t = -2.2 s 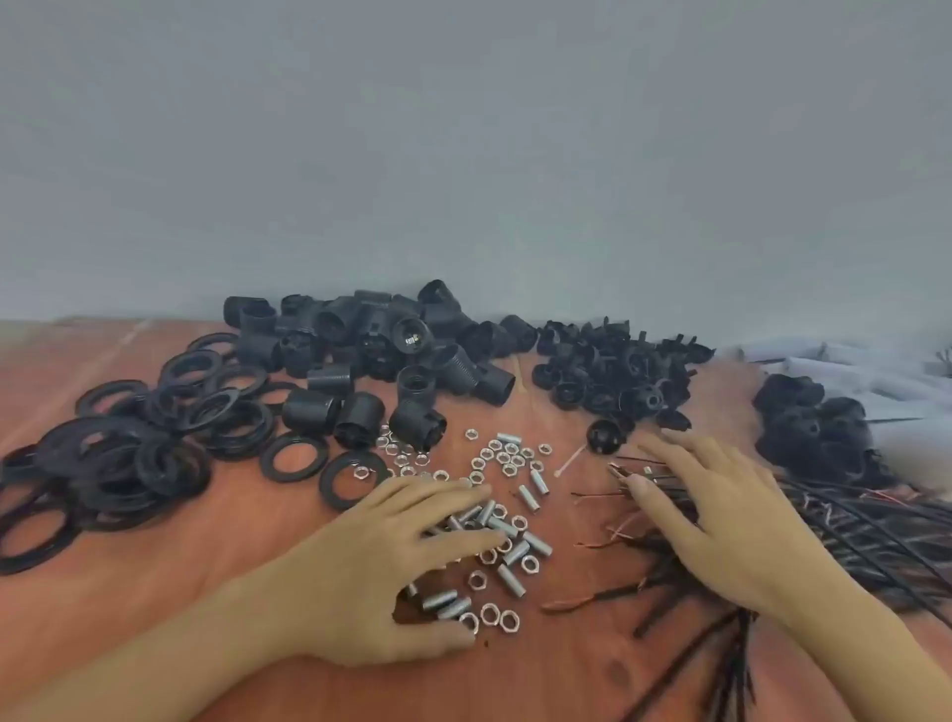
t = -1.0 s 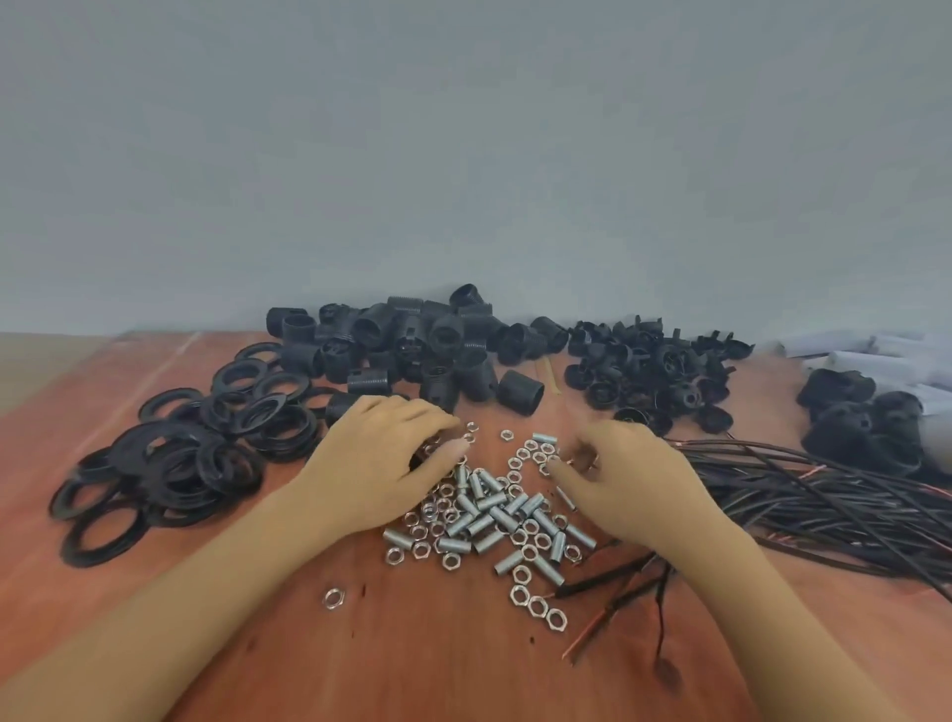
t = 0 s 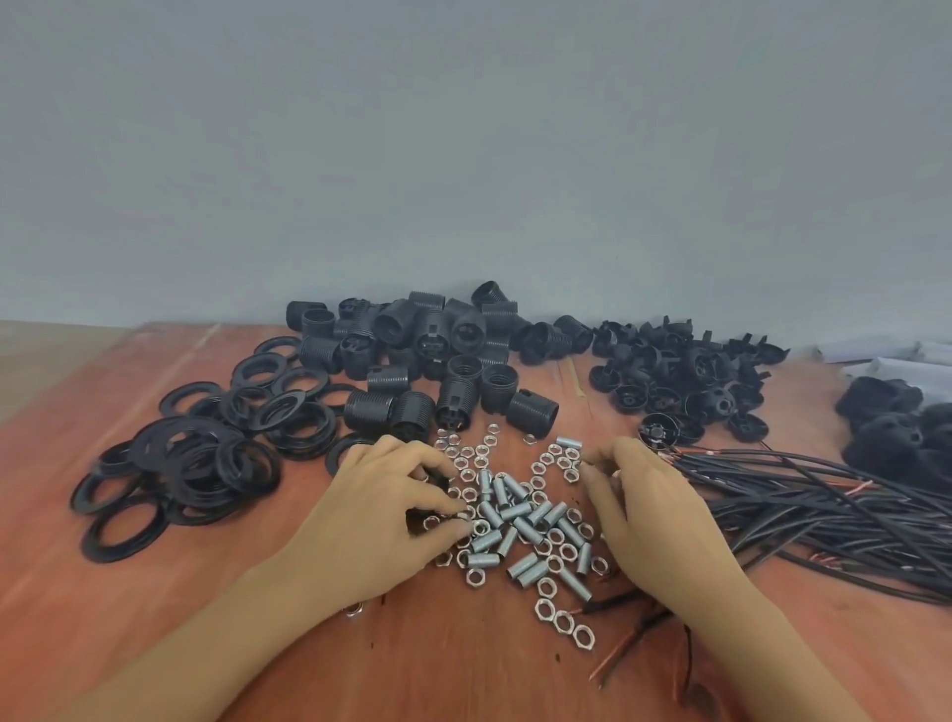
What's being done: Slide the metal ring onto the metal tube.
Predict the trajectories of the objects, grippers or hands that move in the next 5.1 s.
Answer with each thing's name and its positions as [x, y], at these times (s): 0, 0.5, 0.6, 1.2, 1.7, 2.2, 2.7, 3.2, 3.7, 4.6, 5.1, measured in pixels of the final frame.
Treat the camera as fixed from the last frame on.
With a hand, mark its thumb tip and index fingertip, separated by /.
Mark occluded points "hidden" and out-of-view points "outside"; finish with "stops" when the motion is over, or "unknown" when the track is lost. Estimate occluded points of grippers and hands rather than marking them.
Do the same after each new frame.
silver hex nut: hidden [477, 432] [480, 439] [477, 474] [481, 473] [473, 474] [479, 476] [477, 492] [478, 496] [474, 493] [471, 490]
threaded metal tube: hidden [494, 422] [499, 425] [493, 471] [494, 474] [483, 475] [482, 474] [487, 493] [492, 497] [489, 494] [477, 490]
left hand: [479, 531]/[472, 514] [493, 451]/[478, 443] [503, 455]/[476, 426] [489, 494]/[481, 463] [492, 480]/[477, 471] [482, 490]/[480, 456] [487, 491]/[479, 461] [496, 510]/[485, 480] stops
right hand: [580, 465]/[582, 465] [501, 422]/[493, 420] [499, 436]/[490, 418] [502, 483]/[488, 465] [491, 482]/[484, 468] [493, 459]/[492, 510] [494, 458]/[494, 518] [495, 460]/[499, 523] [501, 459]/[501, 534] [500, 455]/[494, 523] [488, 466]/[488, 523]

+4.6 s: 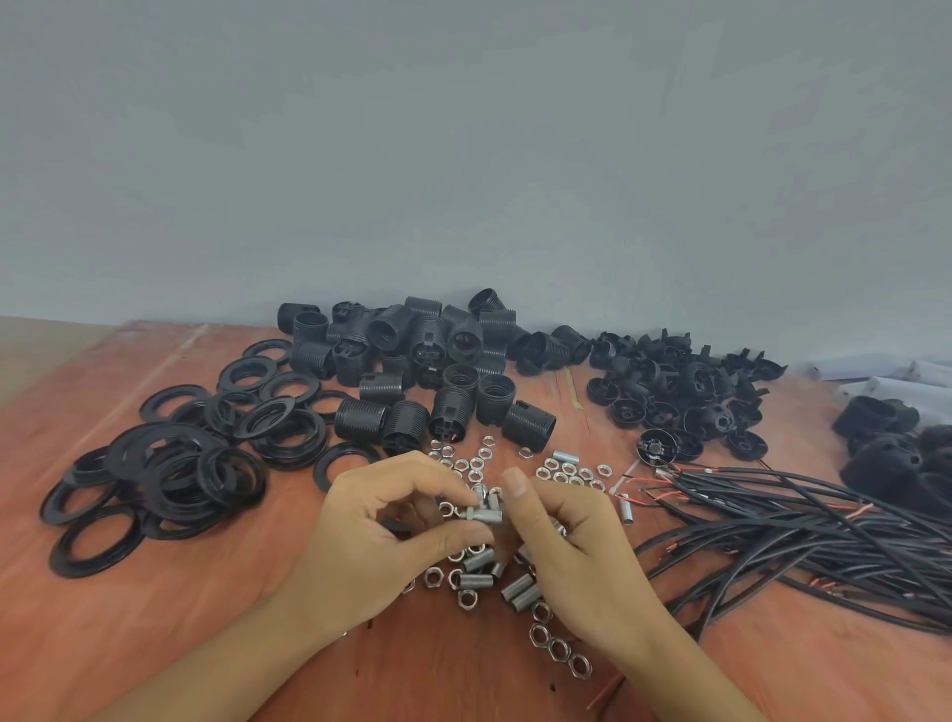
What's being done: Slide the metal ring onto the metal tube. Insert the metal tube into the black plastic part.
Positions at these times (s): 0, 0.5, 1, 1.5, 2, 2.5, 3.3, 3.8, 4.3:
silver hex nut: [470, 514] [467, 510] [453, 474] [449, 456] [464, 470] [463, 474] [468, 476] [449, 460] [458, 471]
threaded metal tube: [485, 515] [473, 510] [459, 478] [448, 460] [463, 470] [463, 475] [466, 477] [448, 462] [456, 473]
black plastic socket cap: hidden hidden hidden [661, 417] [504, 469] [487, 476] [489, 483] [470, 463] [478, 476]
left hand: [489, 528]/[477, 497] [486, 529]/[476, 497] [471, 500]/[457, 464] [452, 481]/[453, 435] [453, 483]/[462, 457] [452, 482]/[461, 464] [460, 483]/[464, 458] [438, 467]/[447, 442] [446, 477]/[455, 456]
right hand: [498, 473]/[490, 545] [485, 485]/[483, 545] [585, 425]/[587, 413] [638, 418]/[648, 389] [511, 481]/[522, 421] [496, 508]/[500, 453] [527, 445]/[478, 503] [535, 431]/[509, 517] [522, 442]/[519, 542]

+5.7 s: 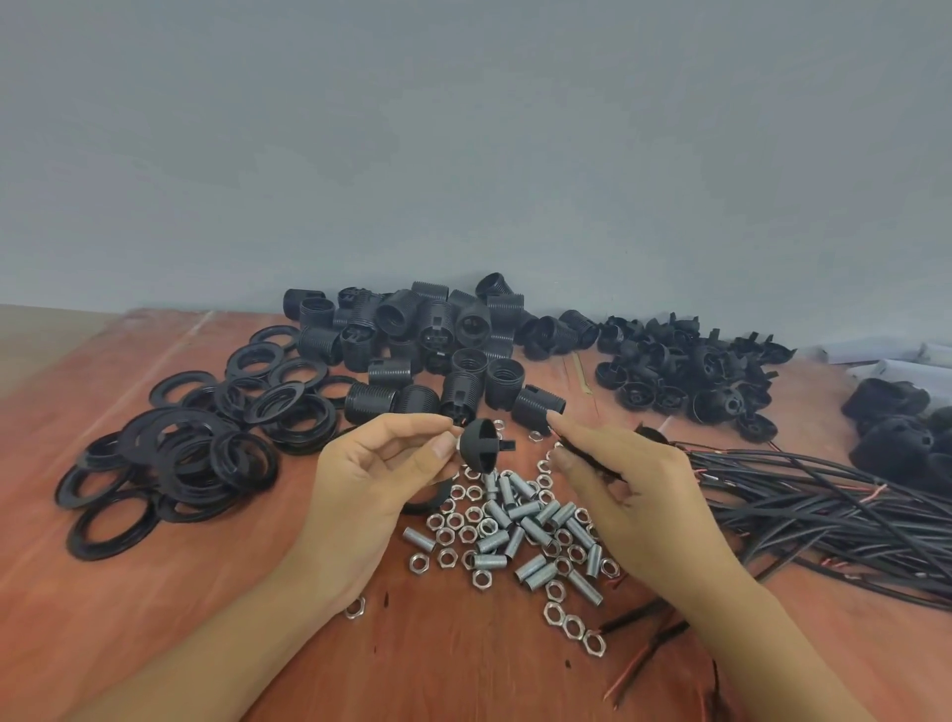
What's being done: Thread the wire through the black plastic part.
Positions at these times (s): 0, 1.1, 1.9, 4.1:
black plastic socket cap: [480, 445] [482, 456] [480, 453] [495, 502]
black two-core wire: [592, 460] [562, 484] [557, 485] [456, 550]
left hand: [463, 451]/[455, 425] [458, 448]/[460, 428] [451, 451]/[460, 427] [480, 533]/[518, 489]
right hand: [558, 449]/[547, 410] [528, 477]/[520, 472] [524, 469]/[512, 465] [620, 389]/[628, 373]

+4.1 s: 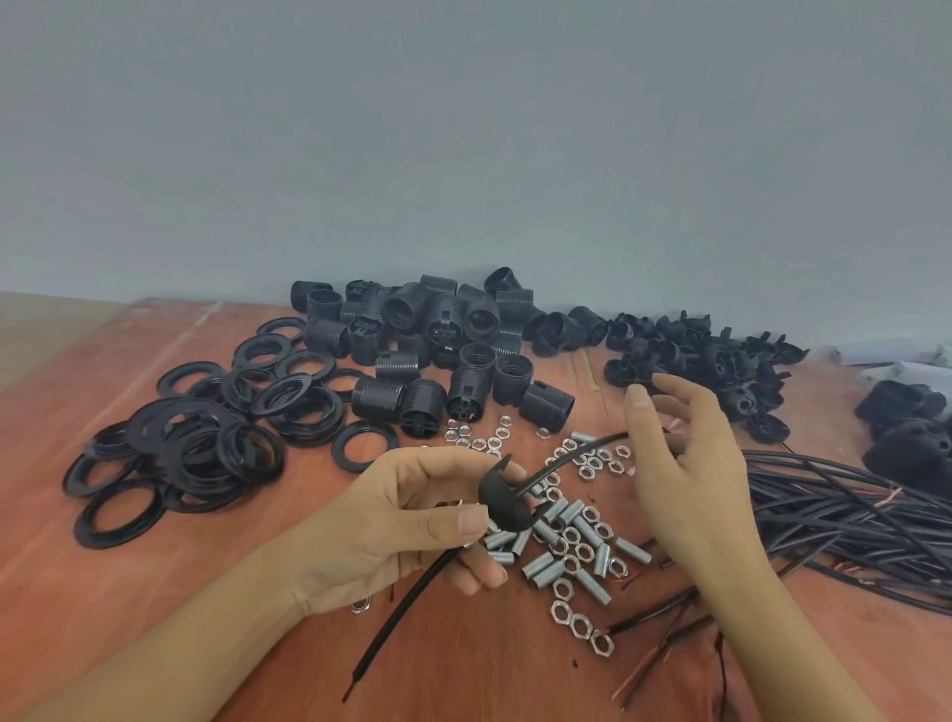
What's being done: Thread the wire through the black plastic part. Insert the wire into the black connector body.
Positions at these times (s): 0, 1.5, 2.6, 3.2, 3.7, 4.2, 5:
black plastic socket cap: [506, 499] [460, 468] [436, 475] [414, 475] stops
black two-core wire: [464, 546] [453, 490] [282, 580] [274, 584] [280, 582] stops
black threaded socket body: [546, 406] [546, 406] [543, 403] [578, 410] [574, 421] [549, 434] [512, 455]
left hand: [491, 530]/[528, 486] [501, 443]/[500, 469] [491, 456]/[493, 475] [477, 446]/[478, 466] [472, 444]/[471, 460] [470, 443]/[471, 461] [470, 441]/[477, 450]
right hand: [632, 386]/[640, 371] [523, 455]/[520, 430] [511, 409]/[531, 354] [592, 373]/[549, 394] [580, 392]/[535, 403] [560, 403]/[520, 419] [525, 422]/[484, 432]

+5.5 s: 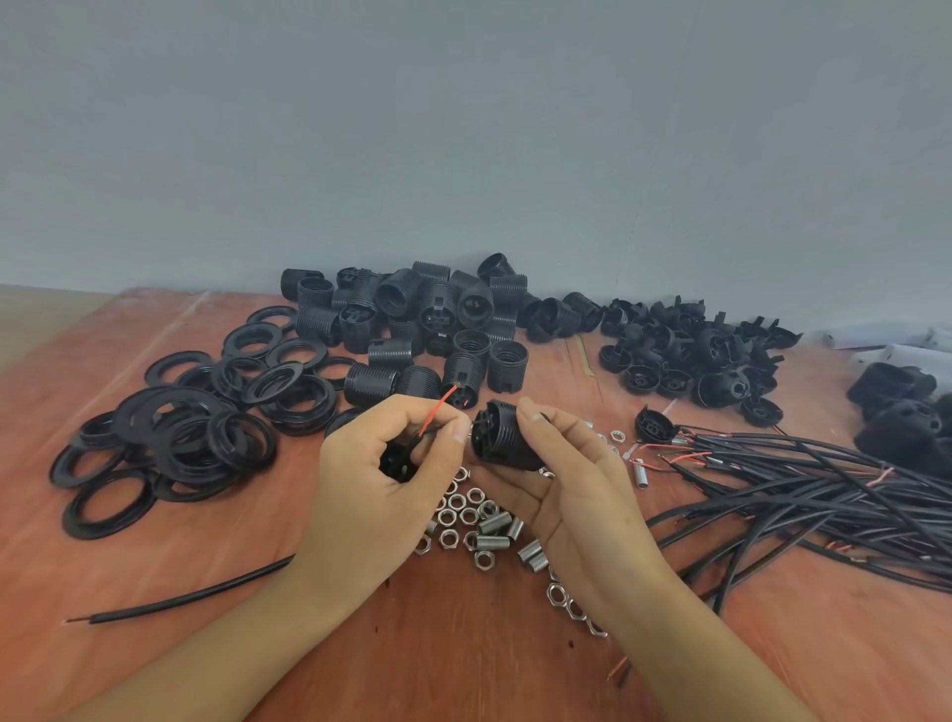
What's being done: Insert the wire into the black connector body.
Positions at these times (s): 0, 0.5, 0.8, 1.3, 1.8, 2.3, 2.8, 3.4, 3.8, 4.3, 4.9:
black plastic socket cap: [397, 460] [420, 482] [415, 479] [407, 467] [411, 468] [411, 472] [412, 479] [406, 463] [409, 471] [412, 472] [418, 473]
black two-core wire: [277, 566] [289, 557] [289, 549] [282, 554] [284, 559] [286, 561] [287, 562] [278, 564] stops
black threaded socket body: [509, 435] [520, 433] [523, 432] [510, 438] [521, 434] [523, 443] [527, 444] [522, 437] [513, 447] stops
left hand: [465, 417]/[470, 432] [487, 441]/[499, 417] [481, 436]/[486, 435] [464, 426]/[472, 433] [470, 433]/[479, 443] [473, 443]/[480, 445] [476, 445]/[480, 452] [472, 429]/[476, 437] [473, 433]/[475, 443] stops
right hand: [521, 407]/[495, 409] [530, 408]/[502, 400] [536, 407]/[501, 401] [522, 415]/[493, 402] [517, 417]/[508, 402] [513, 432]/[509, 418] [522, 426]/[512, 413] [526, 410]/[499, 402] [523, 416]/[484, 398] stops

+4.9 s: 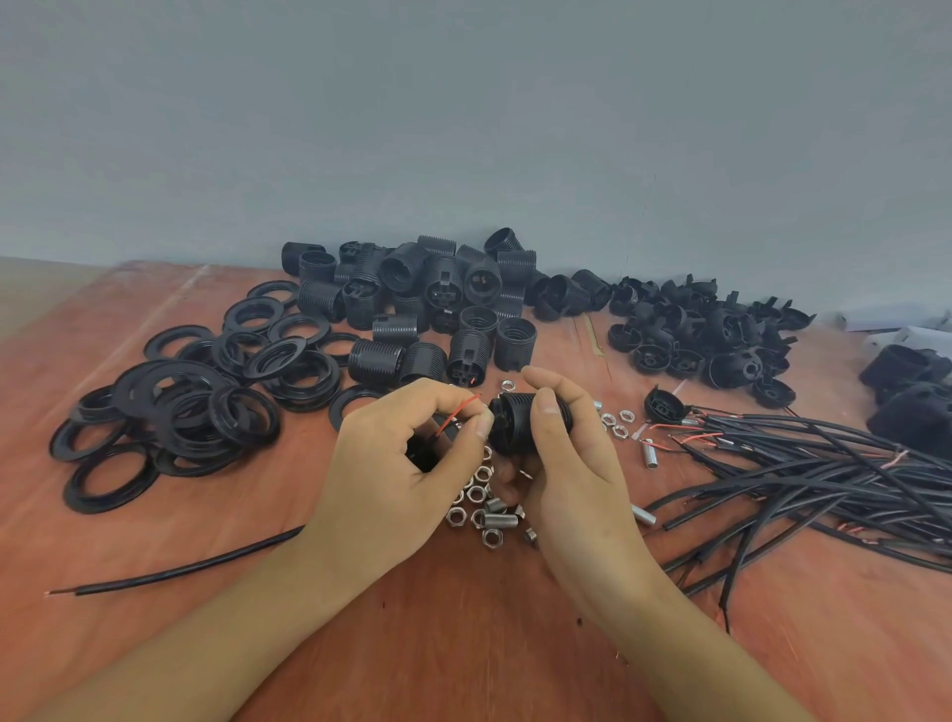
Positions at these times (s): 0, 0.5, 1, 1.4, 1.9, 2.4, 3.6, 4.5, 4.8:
black two-core wire: [284, 536] [290, 537] [288, 534] [288, 534] [284, 534] [279, 543] [281, 537] [232, 556] [203, 581]
left hand: [480, 413]/[487, 418] [487, 410]/[490, 418] [486, 416]/[488, 424] [483, 419]/[488, 433] [484, 420]/[479, 433] [484, 409]/[488, 441] [483, 426]/[492, 429] [489, 436]/[493, 445] [484, 436]/[485, 446]
right hand: [526, 390]/[505, 377] [547, 373]/[515, 377] [545, 383]/[495, 392] [549, 383]/[499, 376] [547, 386]/[510, 370] [543, 390]/[510, 361] [532, 400]/[504, 372] [535, 410]/[509, 378] [528, 414]/[506, 377]

